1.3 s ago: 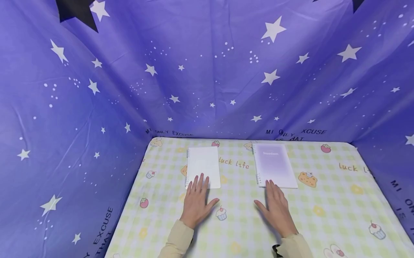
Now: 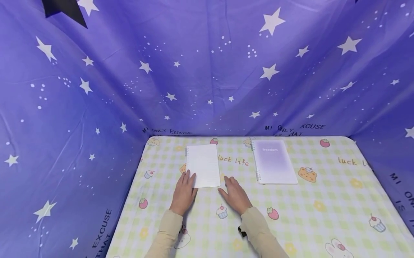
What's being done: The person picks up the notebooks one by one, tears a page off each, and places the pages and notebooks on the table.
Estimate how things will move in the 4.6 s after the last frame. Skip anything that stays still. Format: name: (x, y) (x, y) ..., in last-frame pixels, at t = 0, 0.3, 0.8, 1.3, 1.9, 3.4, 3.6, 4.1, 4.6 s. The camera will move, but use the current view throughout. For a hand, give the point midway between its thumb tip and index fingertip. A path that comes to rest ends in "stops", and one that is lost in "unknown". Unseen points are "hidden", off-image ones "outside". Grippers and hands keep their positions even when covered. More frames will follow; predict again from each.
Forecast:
left hand: (201, 182) (200, 182) (199, 182) (199, 183) (199, 181) (204, 178) (203, 177) (196, 169) (186, 165)
right hand: (227, 184) (222, 185) (222, 186) (222, 185) (224, 180) (213, 168) (209, 170) (199, 174) (191, 179)

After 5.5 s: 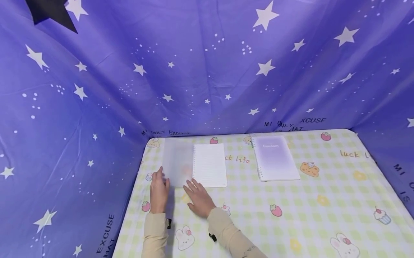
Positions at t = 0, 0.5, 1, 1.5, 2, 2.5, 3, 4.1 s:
left hand: (169, 174) (169, 181) (176, 179) (198, 177) (202, 182) stops
right hand: (190, 196) (191, 197) (192, 191) (206, 168) (217, 159) (221, 155) (223, 151) (225, 147)

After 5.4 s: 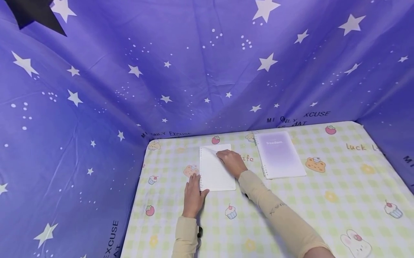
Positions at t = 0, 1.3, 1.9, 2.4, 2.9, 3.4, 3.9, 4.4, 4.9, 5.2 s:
white spiral notebook with translucent cover: (209, 168) (219, 158) (221, 154) (222, 154) (221, 154) (222, 155) (221, 156) stops
white lined notebook page: (217, 168) (215, 160) (215, 158) (215, 157) (214, 159) (214, 162) (213, 166) (213, 168) (215, 173) (215, 178)
left hand: (209, 183) (214, 179) (209, 165) (210, 160) (210, 161) (208, 163) (208, 161) (206, 163) (210, 177) (211, 181)
right hand: (223, 156) (219, 170) (220, 165) (219, 168) (217, 170) (216, 174) (216, 178) (216, 180) (221, 181) (223, 184)

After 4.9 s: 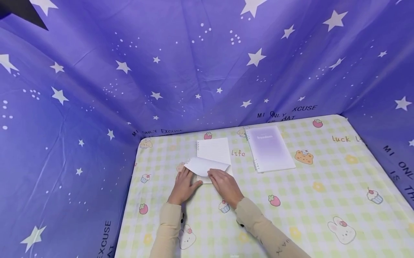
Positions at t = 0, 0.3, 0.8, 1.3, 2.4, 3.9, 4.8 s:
white lined notebook page: (206, 167) (207, 170) (206, 178) (206, 187) (206, 203) (203, 201) (211, 206)
left hand: (203, 173) (204, 177) (202, 172) (202, 171) (203, 172) (197, 186) (201, 210)
right hand: (214, 176) (215, 180) (216, 193) (216, 205) (212, 221) (216, 202) (223, 183)

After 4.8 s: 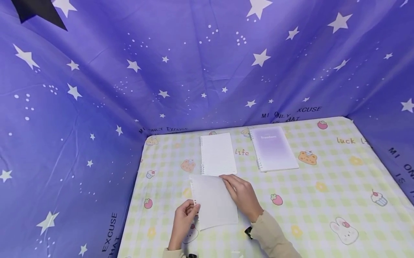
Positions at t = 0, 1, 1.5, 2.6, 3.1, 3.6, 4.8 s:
white lined notebook page: (214, 201) (220, 206) (220, 206) (218, 211) stops
left hand: (205, 206) (209, 211) (208, 211) (188, 195) (181, 184) (179, 178) (176, 175)
right hand: (226, 180) (229, 182) (228, 181) (217, 172) (210, 172) (206, 172) (205, 172)

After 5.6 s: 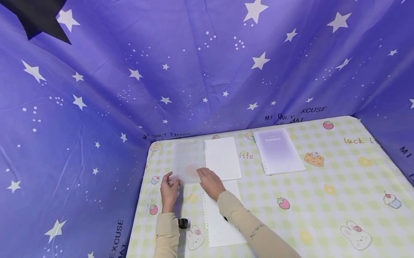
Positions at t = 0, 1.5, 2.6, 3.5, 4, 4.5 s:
left hand: (180, 177) (195, 167) (214, 173) (220, 174) (221, 177) (224, 179)
right hand: (204, 176) (204, 171) (215, 164) (228, 166) (239, 169) (243, 174)

